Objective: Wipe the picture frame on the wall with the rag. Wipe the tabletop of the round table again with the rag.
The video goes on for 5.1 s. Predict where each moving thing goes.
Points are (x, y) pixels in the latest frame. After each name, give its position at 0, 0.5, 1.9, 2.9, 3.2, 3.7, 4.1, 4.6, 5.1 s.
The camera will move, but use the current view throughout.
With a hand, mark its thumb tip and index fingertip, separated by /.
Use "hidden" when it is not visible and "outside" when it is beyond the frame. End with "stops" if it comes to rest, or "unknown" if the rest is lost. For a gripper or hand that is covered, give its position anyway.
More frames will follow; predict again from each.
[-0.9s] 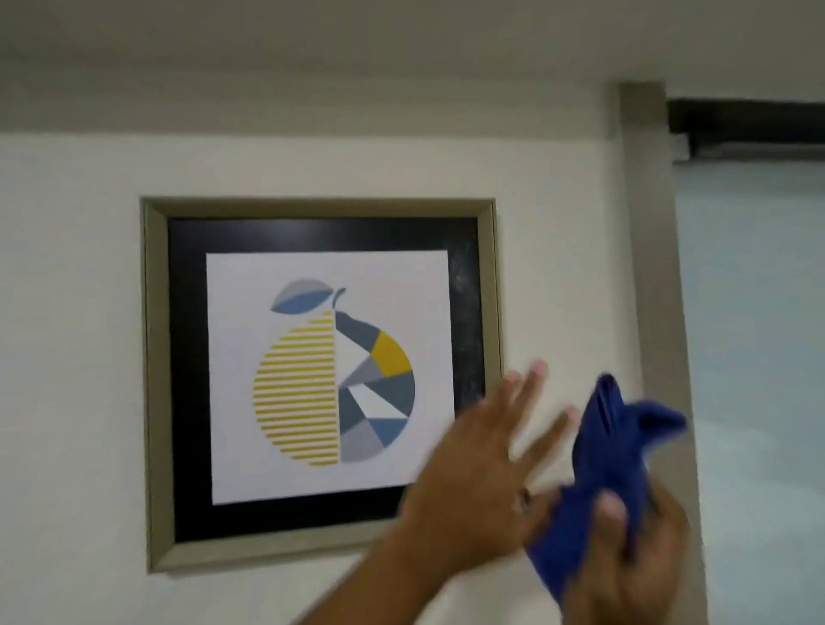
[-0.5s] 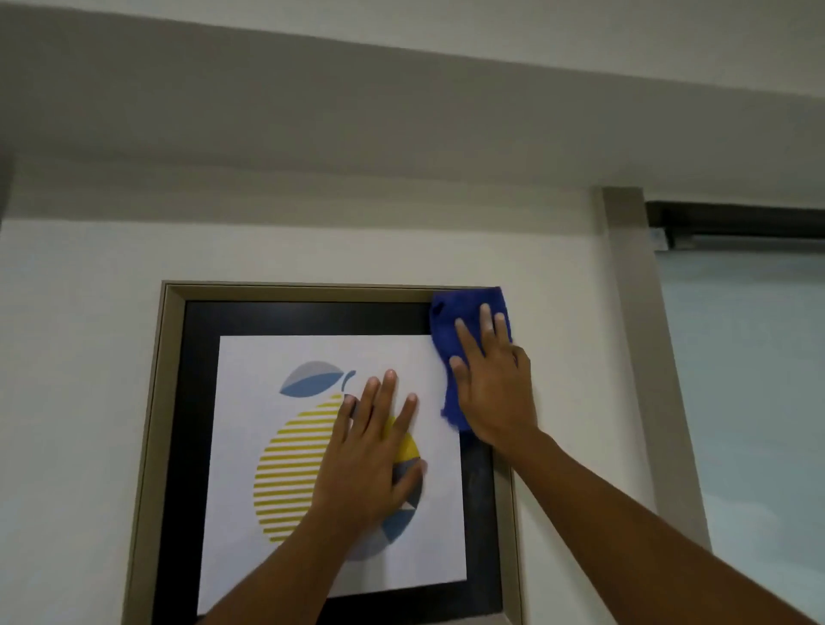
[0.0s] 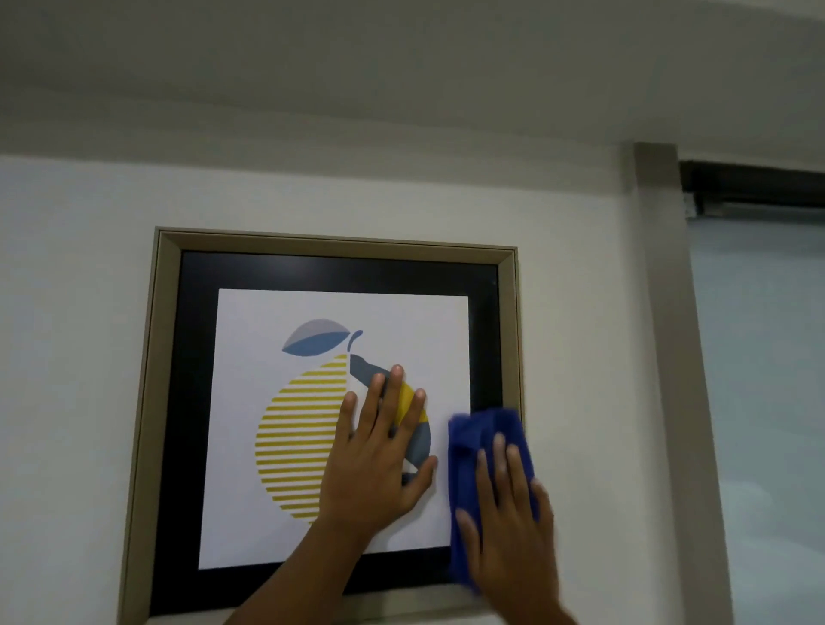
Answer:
blue rag: (490, 483) (485, 327) (484, 514) (484, 319) (485, 394) (466, 531) (499, 533) outside hidden
left hand: (434, 455)/(414, 389) (428, 482)/(412, 418) (426, 481)/(412, 418) (421, 488)/(409, 424) (423, 489)/(410, 424) (428, 488)/(410, 423) (434, 495)/(414, 428) outside unknown
right hand: (463, 502)/(489, 447) (463, 341)/(486, 301) (459, 531)/(497, 493) (479, 335)/(489, 298) (475, 415)/(488, 375) (456, 547)/(463, 514) (506, 604)/(507, 534) outside unknown

